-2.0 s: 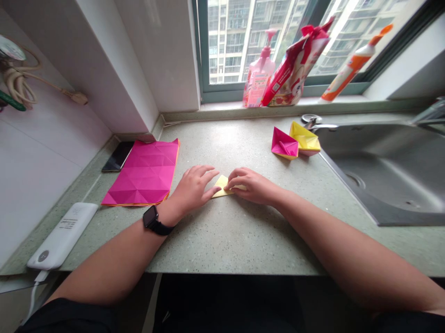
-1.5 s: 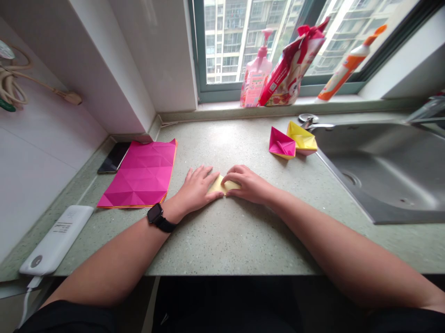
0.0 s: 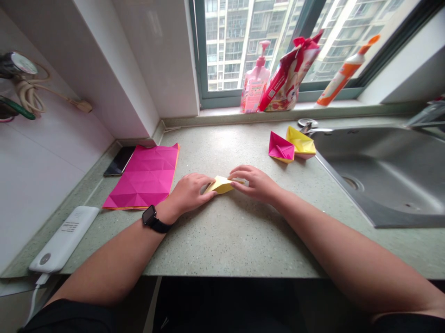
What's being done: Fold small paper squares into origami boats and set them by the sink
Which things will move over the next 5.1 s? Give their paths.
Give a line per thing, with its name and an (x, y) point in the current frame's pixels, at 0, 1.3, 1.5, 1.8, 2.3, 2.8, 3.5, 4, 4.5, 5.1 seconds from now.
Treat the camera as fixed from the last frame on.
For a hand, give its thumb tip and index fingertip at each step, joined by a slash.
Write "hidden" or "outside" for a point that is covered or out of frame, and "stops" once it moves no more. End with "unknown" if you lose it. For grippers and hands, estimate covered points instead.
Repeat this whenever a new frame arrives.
left hand: (215, 193)/(216, 185) (218, 184)/(220, 173) (216, 183)/(213, 175) (218, 183)/(215, 177) (224, 191)/(218, 192) (222, 192)/(220, 194) (222, 192)/(220, 194) (222, 191)/(219, 193) (221, 189)/(218, 190) (222, 193)/(216, 193)
right hand: (230, 185)/(227, 183) (225, 193)/(214, 175) (225, 193)/(216, 171) (226, 189)/(223, 183) (226, 190)/(229, 193) (226, 191)/(227, 192) stops

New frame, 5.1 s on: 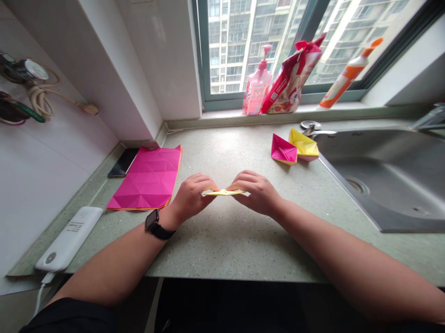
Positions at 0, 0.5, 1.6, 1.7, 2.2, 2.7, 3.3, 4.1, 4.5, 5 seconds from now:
pale yellow origami boat: (225, 192) (225, 189) (222, 187) (222, 185) (227, 167) (228, 175) (225, 182) (220, 194) (222, 198) (223, 200)
left hand: (225, 194)/(218, 195) (222, 191)/(221, 192) (215, 184)/(214, 186) (211, 180)/(209, 181) (198, 169)/(196, 169) (217, 188)/(204, 162) (214, 188)/(216, 167) (216, 187)/(214, 176) (219, 191)/(221, 185) (226, 202)/(229, 185)
right hand: (230, 192)/(227, 194) (230, 188)/(230, 191) (230, 186)/(228, 188) (233, 182)/(231, 185) (253, 160)/(251, 163) (253, 164)/(249, 167) (239, 179)/(235, 181) (228, 190)/(223, 181) (225, 198)/(221, 186) (236, 184)/(224, 181)

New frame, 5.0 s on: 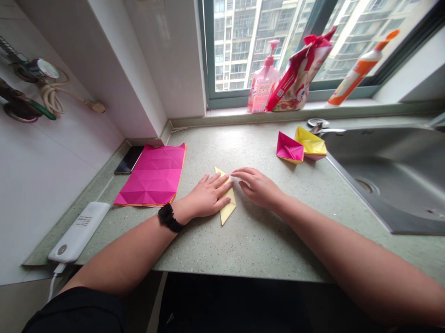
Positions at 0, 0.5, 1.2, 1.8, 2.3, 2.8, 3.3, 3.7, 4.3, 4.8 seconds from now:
pale yellow origami boat: (227, 198) (226, 197) (226, 197) (225, 197) (225, 198) (225, 194) (226, 193) (224, 191) (230, 187) (230, 186)
left hand: (230, 200)/(234, 183) (235, 209)/(232, 177) (235, 210)/(231, 178) (235, 209)/(231, 178) (233, 210)/(233, 181) (228, 218)/(239, 205) (211, 185)/(217, 181) (228, 198)/(235, 188) (223, 190)/(226, 185) (211, 190)/(223, 192)
right hand: (240, 182)/(228, 179) (244, 190)/(229, 190) (246, 195)/(228, 199) (251, 198)/(231, 209) (251, 199)/(234, 210) (249, 186)/(238, 190) (239, 187)/(233, 186) (232, 192)/(226, 175) (245, 186)/(237, 184) (243, 186)/(237, 188)

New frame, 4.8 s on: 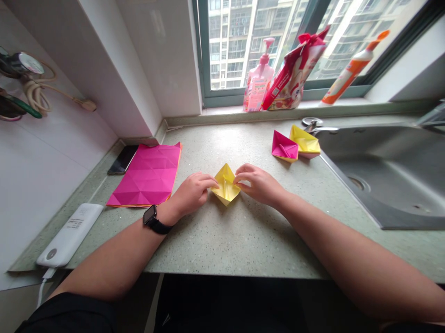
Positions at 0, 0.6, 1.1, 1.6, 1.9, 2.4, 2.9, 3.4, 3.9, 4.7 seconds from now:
pale yellow origami boat: (226, 185) (226, 183) (226, 182) (231, 187) (228, 189) (235, 170) (292, 115) (316, 107) (317, 112) (296, 131)
left hand: (207, 189)/(219, 192) (208, 195)/(224, 191) (215, 189)/(217, 192) (219, 190)/(225, 193) (218, 189)/(226, 190) (207, 174)/(208, 169) (213, 182)/(217, 180) (242, 167)/(246, 166) (272, 157)/(274, 155) (271, 150)/(277, 151)
right hand: (238, 184)/(233, 187) (242, 185)/(228, 188) (233, 181)/(231, 182) (229, 184)/(232, 186) (228, 186)/(233, 189) (238, 166)/(240, 173) (300, 112)/(297, 122) (326, 103)/(326, 111) (326, 109)/(326, 119) (303, 130)/(306, 135)

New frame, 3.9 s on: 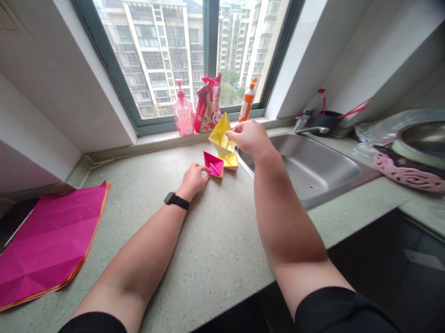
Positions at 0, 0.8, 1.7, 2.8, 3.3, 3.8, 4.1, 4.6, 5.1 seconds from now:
pale yellow origami boat: (222, 137) (219, 151) (216, 155) (217, 155) (216, 154) (218, 155) (220, 157) (220, 148) (220, 147)
pink and yellow origami boat: (213, 166) (213, 168) (215, 172) (214, 171) (214, 171) (213, 171) (216, 173) (207, 159) (208, 160)
left hand: (209, 175)/(211, 173) (205, 170)/(210, 170) (206, 169)/(211, 169) (206, 169)/(210, 170) (206, 169)/(211, 169) (206, 168)/(210, 169) (207, 168)/(212, 169) (198, 162)/(203, 160) (198, 163)/(204, 161)
right hand: (228, 135)/(230, 141) (223, 150)/(226, 154) (220, 155)/(224, 158) (220, 154)/(224, 158) (219, 153)/(223, 157) (221, 156)/(225, 159) (222, 154)/(225, 157) (220, 151)/(222, 152) (218, 148)/(220, 148)

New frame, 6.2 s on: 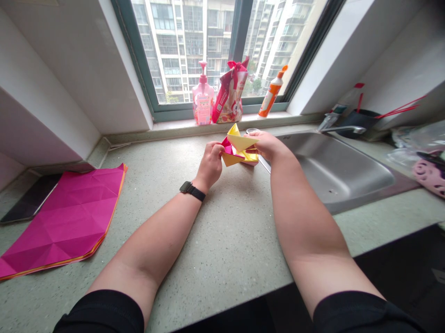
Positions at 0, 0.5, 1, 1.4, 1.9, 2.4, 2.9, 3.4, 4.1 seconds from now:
pale yellow origami boat: (241, 140) (239, 142) (235, 147) (235, 148) (237, 150) (236, 148) (239, 144) (236, 146) (236, 147)
pink and yellow origami boat: (230, 154) (230, 156) (233, 164) (236, 167) (234, 167) stops
left hand: (219, 154)/(225, 153) (218, 154)/(225, 154) (221, 160)/(228, 159) (227, 162)/(232, 163) (225, 163)/(230, 165) (228, 161)/(230, 167) (227, 149)/(230, 153) stops
right hand: (238, 136)/(242, 142) (235, 139)/(241, 144) (237, 149)/(242, 151) (239, 145)/(241, 151) (240, 150)/(242, 154) (235, 149)/(241, 152) (231, 144)/(237, 145) (229, 152)/(232, 150) (227, 153)/(229, 151)

